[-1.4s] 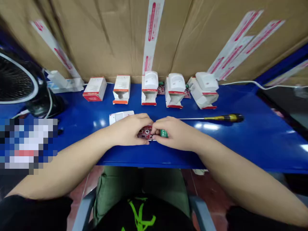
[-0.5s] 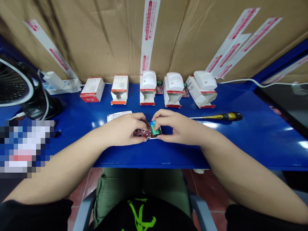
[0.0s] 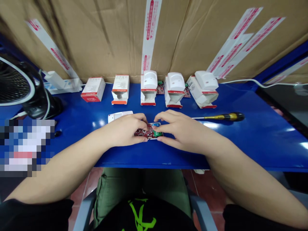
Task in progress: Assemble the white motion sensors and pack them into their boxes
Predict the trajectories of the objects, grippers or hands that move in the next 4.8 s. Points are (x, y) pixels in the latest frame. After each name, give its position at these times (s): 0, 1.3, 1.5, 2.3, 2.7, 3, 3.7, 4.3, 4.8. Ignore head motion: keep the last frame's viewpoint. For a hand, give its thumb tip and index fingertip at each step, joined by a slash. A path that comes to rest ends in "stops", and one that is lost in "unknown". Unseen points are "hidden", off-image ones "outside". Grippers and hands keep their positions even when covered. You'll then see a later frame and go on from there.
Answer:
white sensor base with red circuit board: (149, 132) (148, 134) (148, 136) hidden hidden hidden hidden (144, 134) (138, 126)
green 9V battery: (157, 131) (153, 132) hidden hidden hidden hidden hidden hidden (148, 126)
white sensor front cover: (120, 116) (143, 122) (145, 127) (130, 129) (120, 122) (122, 122) (141, 123) (142, 125) (110, 109)
left hand: (146, 139)/(146, 135) (138, 133)/(146, 118) (139, 135)/(147, 121) (118, 135)/(133, 124) (116, 131)/(125, 119) (120, 131)/(128, 120) (142, 135)/(144, 120) (139, 135)/(146, 121) (111, 118)/(109, 108)
right hand: (158, 136)/(156, 136) (154, 137)/(153, 122) (154, 139)/(156, 120) (151, 121)/(146, 120) (143, 117)/(143, 118) (146, 117)/(145, 120) (148, 135)/(142, 117) (149, 132)/(143, 121) (156, 122)/(154, 122)

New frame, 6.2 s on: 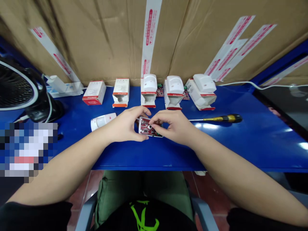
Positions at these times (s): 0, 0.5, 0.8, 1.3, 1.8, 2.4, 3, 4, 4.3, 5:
green 9V battery: hidden hidden (158, 130) (158, 131) (160, 126) (159, 124) (160, 124) (158, 128) (158, 129) (160, 123)
left hand: (147, 136)/(150, 119) (147, 135)/(148, 121) (142, 132)/(148, 123) (142, 135)/(150, 128) (145, 137)/(150, 126) (148, 141)/(150, 124) stops
right hand: (153, 126)/(150, 129) (149, 127)/(149, 131) (148, 129)/(149, 134) (149, 130)/(150, 136) (152, 127)/(151, 132) (148, 129)/(147, 130) (147, 129)/(145, 129) (149, 128)/(148, 131) (151, 129)/(149, 132) (152, 123)/(152, 125)

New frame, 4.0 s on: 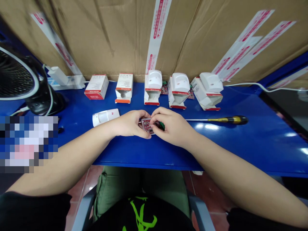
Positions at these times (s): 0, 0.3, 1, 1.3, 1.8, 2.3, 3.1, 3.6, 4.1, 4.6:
white sensor base with red circuit board: (149, 126) (150, 127) (153, 125) (156, 127) (154, 121) (150, 106) (148, 108) (150, 108) (151, 107) (150, 110)
green 9V battery: (161, 126) (161, 127) (163, 121) (163, 124) (161, 115) (147, 96) (142, 101) (141, 106) stops
left hand: (151, 138)/(150, 124) (153, 139)/(151, 125) (151, 138)/(151, 122) (156, 126)/(154, 122) (150, 124)/(155, 118) (153, 117)/(152, 103) (155, 116)/(149, 103) (157, 117)/(144, 104) stops
right hand: (152, 125)/(151, 128) (154, 127)/(152, 130) (156, 121)/(155, 123) (165, 119)/(166, 120) (169, 114)/(173, 112) (157, 115)/(160, 114) (159, 112)/(157, 114) stops

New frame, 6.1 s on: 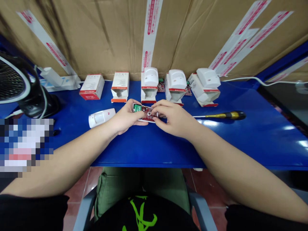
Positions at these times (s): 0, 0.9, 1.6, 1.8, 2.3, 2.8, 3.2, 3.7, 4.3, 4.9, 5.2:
white sensor base with red circuit board: (146, 114) (148, 105) (140, 101) (142, 103) (143, 107) (145, 109) (146, 109) (146, 109) (146, 108) (146, 111) (146, 112)
green 9V battery: (138, 108) (138, 110) (128, 100) (130, 101) (133, 104) (134, 107) stops
left hand: (149, 115)/(140, 106) (144, 113)/(143, 104) (144, 106)/(129, 96) (145, 109)/(132, 97) (146, 112)/(135, 100) (146, 115)/(137, 102) (147, 115)/(138, 103) (146, 114)/(139, 104) (148, 114)/(137, 103) stops
right hand: (155, 118)/(151, 118) (152, 116)/(151, 110) (154, 108)/(163, 106) (159, 106)/(159, 103) (158, 105)/(163, 102) (154, 112)/(158, 110) (155, 114)/(153, 116) (154, 110)/(151, 113) (154, 108)/(151, 111) (153, 110)/(150, 114) (153, 115)/(149, 115)

